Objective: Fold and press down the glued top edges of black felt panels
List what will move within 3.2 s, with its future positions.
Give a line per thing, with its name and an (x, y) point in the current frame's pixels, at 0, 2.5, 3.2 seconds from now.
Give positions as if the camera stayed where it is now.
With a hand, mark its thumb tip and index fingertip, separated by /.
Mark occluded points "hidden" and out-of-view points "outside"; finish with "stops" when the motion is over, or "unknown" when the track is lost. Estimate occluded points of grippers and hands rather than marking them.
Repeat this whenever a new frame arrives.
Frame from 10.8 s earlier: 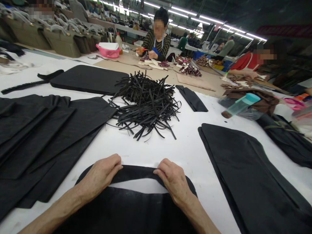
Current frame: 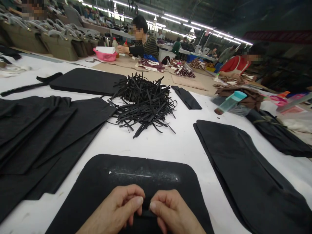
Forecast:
thin black strip: (146, 209) (141, 179) (144, 179)
left hand: (145, 196)/(147, 199) (107, 174)/(103, 182) (103, 176)/(101, 182)
right hand: (151, 206)/(151, 220) (176, 182)/(182, 190) (178, 181)/(182, 189)

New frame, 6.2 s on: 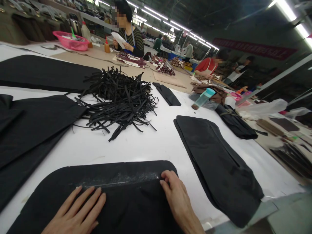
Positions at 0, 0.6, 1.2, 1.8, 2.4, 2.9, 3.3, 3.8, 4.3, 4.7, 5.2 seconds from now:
right hand: (166, 182)/(162, 180) (166, 185)/(166, 187) (163, 190)/(165, 187) (164, 183)/(164, 184) (166, 180)/(164, 184) (167, 181)/(162, 183) (167, 183)/(161, 186) (170, 195)/(157, 181) (161, 199)/(151, 184) (153, 196)/(147, 185) (120, 210)/(115, 212)

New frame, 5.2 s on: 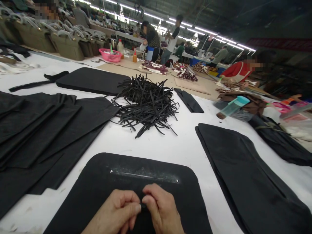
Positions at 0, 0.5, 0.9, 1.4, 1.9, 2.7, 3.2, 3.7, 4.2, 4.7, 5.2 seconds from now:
thin black strip: (143, 207) (148, 178) (147, 172) stops
left hand: (140, 204)/(134, 217) (113, 169)/(109, 176) (111, 163)/(109, 169) (108, 165)/(107, 169) (108, 165)/(112, 167) (106, 183)/(127, 170) unknown
right hand: (147, 197)/(143, 198) (179, 182)/(184, 194) (178, 176)/(183, 186) (178, 176)/(184, 186) (179, 173)/(184, 184) (182, 175)/(184, 183) (181, 177)/(183, 184) (169, 182)/(160, 176) (156, 184)/(150, 171) (169, 187)/(161, 174) (191, 192)/(177, 178)

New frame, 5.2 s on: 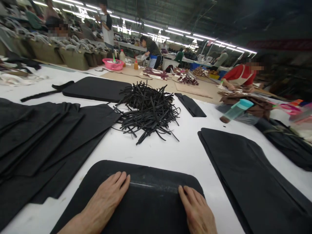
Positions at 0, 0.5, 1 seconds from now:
left hand: (112, 191)/(129, 179) (81, 186)/(102, 172) (134, 219)/(150, 211)
right hand: (194, 204)/(180, 188) (191, 196)/(182, 189) (156, 175)/(153, 172)

